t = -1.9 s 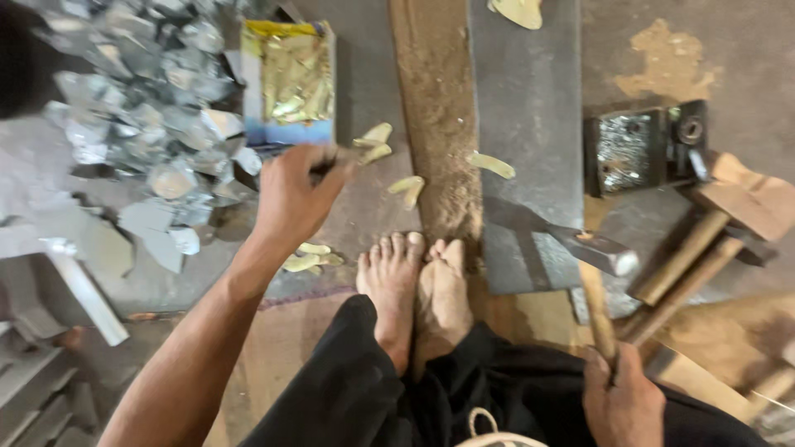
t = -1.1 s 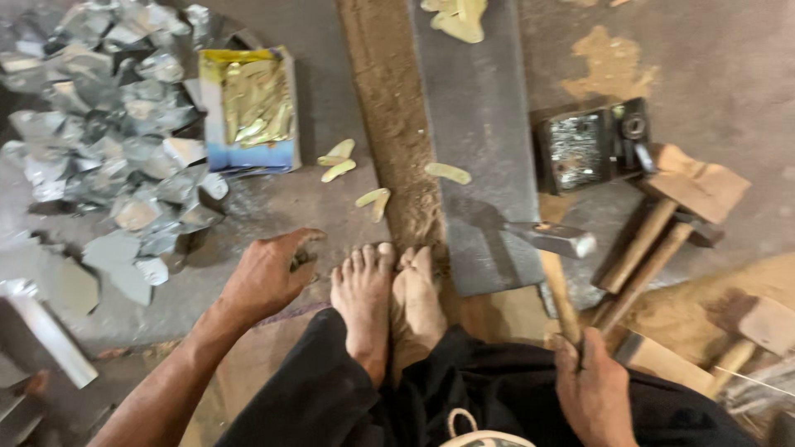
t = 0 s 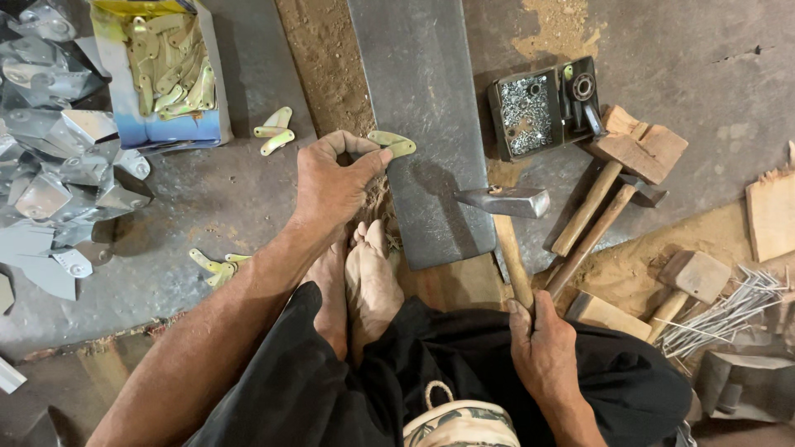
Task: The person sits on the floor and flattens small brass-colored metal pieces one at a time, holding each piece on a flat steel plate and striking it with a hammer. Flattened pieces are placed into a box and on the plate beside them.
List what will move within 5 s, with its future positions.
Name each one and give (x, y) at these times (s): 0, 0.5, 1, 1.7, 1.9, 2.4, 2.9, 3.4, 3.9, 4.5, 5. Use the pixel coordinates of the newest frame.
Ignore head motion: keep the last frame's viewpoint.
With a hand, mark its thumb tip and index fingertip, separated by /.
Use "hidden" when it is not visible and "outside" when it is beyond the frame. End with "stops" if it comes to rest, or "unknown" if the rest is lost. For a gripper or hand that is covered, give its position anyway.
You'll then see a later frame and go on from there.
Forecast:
wooden-handled steel hammer: (509, 246) (495, 222) (477, 191) (528, 122) (439, 186) (511, 199) (496, 87) (463, 160) (501, 191) (452, 175) (447, 258)
curved brass piece: (389, 138) (386, 138) (383, 137) (383, 139) (382, 137) (378, 132) (373, 130) (371, 133) (376, 131) (367, 130) (251, 170)
curved brass piece: (399, 149) (386, 154) (370, 154) (370, 156) (370, 153) (369, 146) (365, 142) (370, 147) (376, 144) (302, 166) (240, 185)
left hand: (386, 153)/(379, 153) (379, 156)/(369, 158) (375, 155)/(355, 162) (371, 154)/(352, 159) (373, 154)/(353, 157) (372, 151)/(348, 153) (371, 148)/(340, 131) (371, 152)/(342, 134) (375, 153)/(348, 137) (373, 148)/(350, 141) (245, 174)/(226, 159)
right hand: (514, 304)/(524, 305) (506, 285)/(515, 276) (490, 264)/(488, 272) (522, 194)/(518, 222) (494, 239)/(526, 227) (510, 238)/(518, 235) (499, 173)/(510, 190) (496, 206)/(523, 201) (493, 209)/(497, 207) (487, 211)/(519, 201) (538, 238)/(523, 250)

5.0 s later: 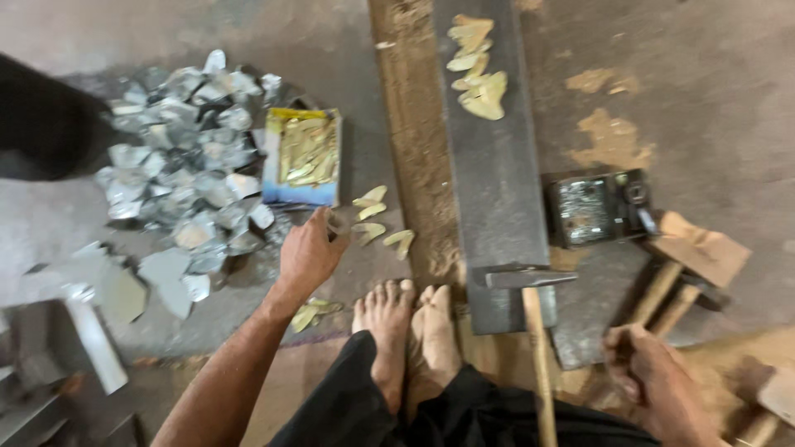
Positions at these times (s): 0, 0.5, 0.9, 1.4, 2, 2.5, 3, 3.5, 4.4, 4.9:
wooden-handled steel hammer: (535, 329) (535, 329) (535, 329) (535, 329) (535, 329) (532, 338) (529, 310) (520, 283) (544, 317) (542, 319)
curved brass piece: hidden hidden hidden (284, 296) (453, 230) stops
left hand: (347, 237)/(333, 223) (294, 308)/(281, 275) (278, 304)/(298, 282) (282, 307)/(268, 306) (448, 226)/(447, 223) (451, 232)/(449, 227) (451, 230)/(443, 226) (453, 230)/(446, 226) (325, 309)/(313, 293) (315, 305)/(315, 283)
right hand: (613, 331)/(597, 342) (571, 339)/(558, 331) (572, 335)/(572, 333) (499, 244)/(501, 238) (546, 316)/(555, 312) (521, 394)/(546, 389) (544, 369)/(539, 357) (533, 340)/(542, 335) (551, 374)/(557, 363) (548, 376)/(554, 370)

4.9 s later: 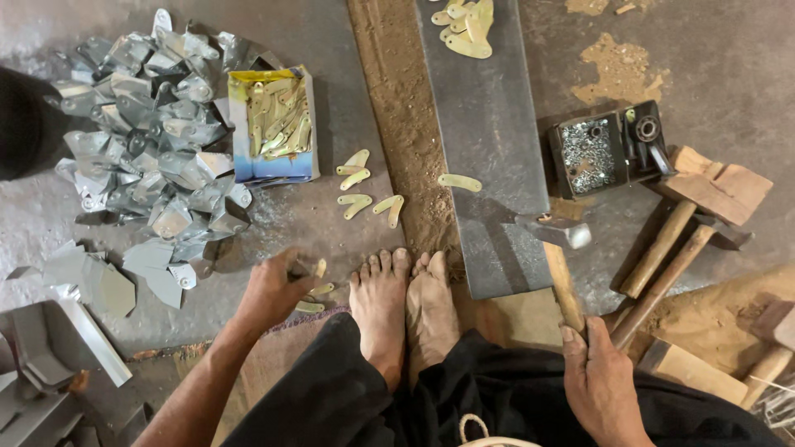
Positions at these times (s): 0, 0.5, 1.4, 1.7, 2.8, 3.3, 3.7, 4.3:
wooden-handled steel hammer: (560, 273) (564, 280) (570, 282) (565, 266) (557, 250) (549, 247) (538, 234) (539, 230)
curved brass piece: (320, 268) (440, 244) (471, 196) (469, 196) (466, 191) stops
left hand: (315, 279)/(312, 256) (423, 240)/(422, 235) (460, 205)/(456, 208) (457, 203)/(449, 203) (461, 196)/(442, 202) (456, 200)/(441, 203) (456, 196)/(439, 199) (455, 193)/(436, 197)
right hand: (568, 332)/(573, 325) (569, 338)/(577, 332) (574, 342)/(581, 331) (579, 326)/(583, 313) (571, 308)/(577, 301) (563, 304)/(575, 299) (554, 289)/(568, 282) (556, 291)/(566, 288)

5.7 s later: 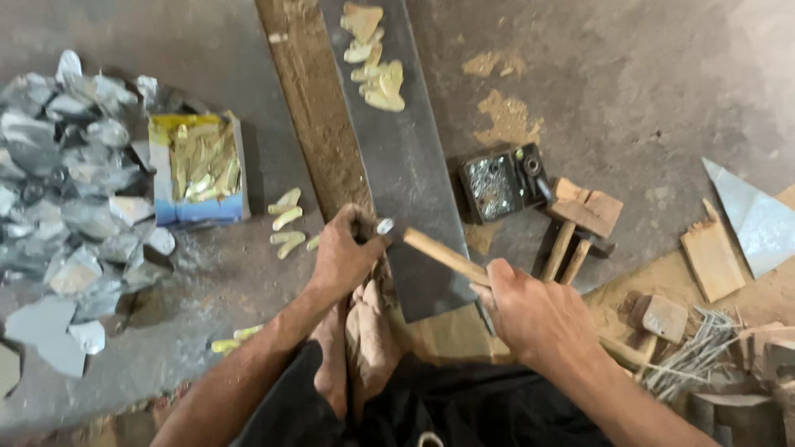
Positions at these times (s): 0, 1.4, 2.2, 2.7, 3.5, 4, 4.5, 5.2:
wooden-handled steel hammer: (447, 257) (459, 251) (481, 279) (431, 295) stops
curved brass piece: hidden (379, 227) (390, 226) (298, 211) (283, 220) stops
curved brass piece: hidden hidden (396, 234) (305, 221) stops
curved brass piece: hidden hidden hidden hidden (241, 325) (264, 295) (290, 263) (405, 261)
left hand: (387, 236)/(369, 230) (387, 240)/(360, 233) (387, 238)/(365, 232) (291, 219)/(272, 214) (218, 350)/(203, 320) (228, 343)/(225, 338) (280, 279)/(275, 275) (396, 269)/(401, 256)
right hand: (482, 288)/(507, 287) (489, 278)/(515, 268) (487, 307)/(490, 307) (501, 203)/(503, 197) (528, 170)/(522, 174) (424, 213)/(422, 207) (385, 225)/(392, 217) (435, 282)/(424, 292)

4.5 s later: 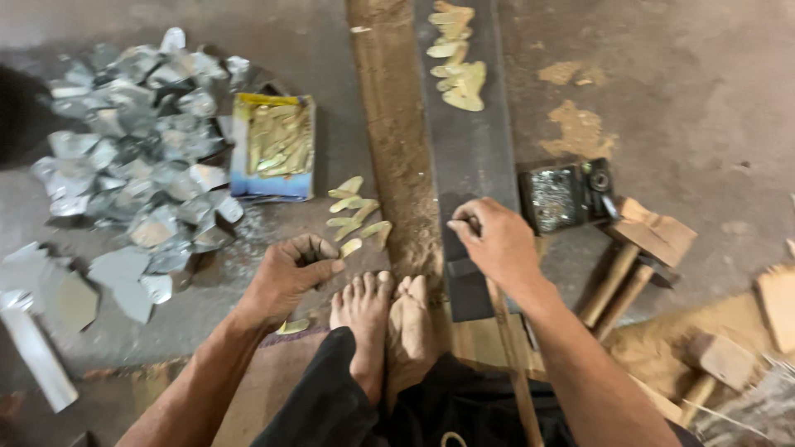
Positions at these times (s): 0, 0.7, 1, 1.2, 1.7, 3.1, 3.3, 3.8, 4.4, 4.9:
wooden-handled steel hammer: (503, 317) (503, 317) (503, 317) (503, 317) (503, 317) (535, 273) (517, 275) (508, 270) (573, 291) (631, 337)
curved brass piece: (350, 248) (472, 263) (467, 295) (454, 268) (430, 216) (441, 220) (440, 222) (441, 221) (451, 216) (455, 215)
left hand: (340, 263)/(335, 259) (464, 270)/(469, 258) (464, 312)/(467, 287) (449, 332)/(467, 301) (428, 212)/(424, 208) (439, 217)/(431, 213) (440, 218)/(433, 216) (439, 218)/(432, 216) (451, 216)/(427, 206) (335, 246)/(325, 240)
right hand: (451, 223)/(459, 217) (498, 290)/(485, 298) (477, 291)/(467, 294) (453, 318)/(452, 315) (511, 307)/(511, 306) (535, 326)/(541, 319) (519, 317)/(533, 311) (515, 317)/(530, 312) (546, 319)/(543, 311) (568, 301)/(569, 309)

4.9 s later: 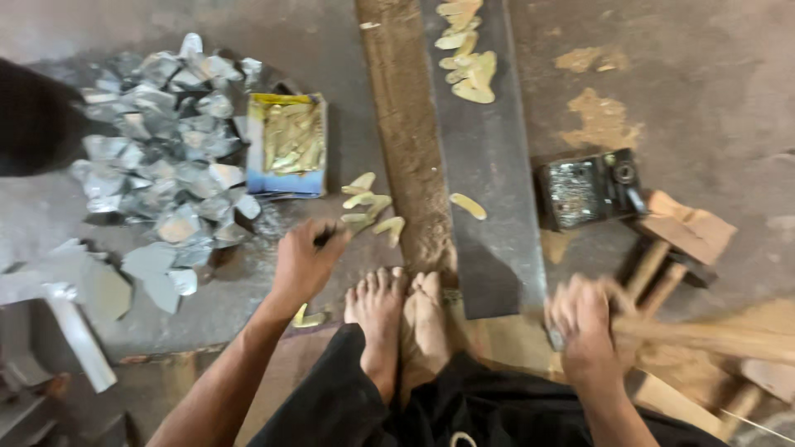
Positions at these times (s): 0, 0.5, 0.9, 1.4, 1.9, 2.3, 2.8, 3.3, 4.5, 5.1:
wooden-handled steel hammer: (646, 330) (527, 314) (535, 322) (537, 335) (536, 332) (535, 330) (560, 284) (534, 269) (565, 223) (604, 271)
curved brass piece: (301, 314) (296, 301) (302, 311) (420, 243) (487, 226) (483, 224) (472, 224) (463, 221) (468, 222) (474, 222)
left hand: (346, 239)/(336, 233) (301, 304)/(299, 292) (301, 307)/(289, 302) (394, 255)/(397, 236) (460, 221)/(457, 221) (459, 221)/(455, 220) (460, 219)/(441, 207) (454, 217)/(437, 210) stops
right hand: (584, 294)/(585, 303) (513, 373)/(521, 389) (515, 383)/(525, 401) (513, 389)/(524, 407) (513, 388)/(522, 405) (515, 387)/(525, 405) (565, 343)/(580, 346) (549, 322)/(563, 326) (575, 281)/(583, 289) (578, 307)/(573, 304)

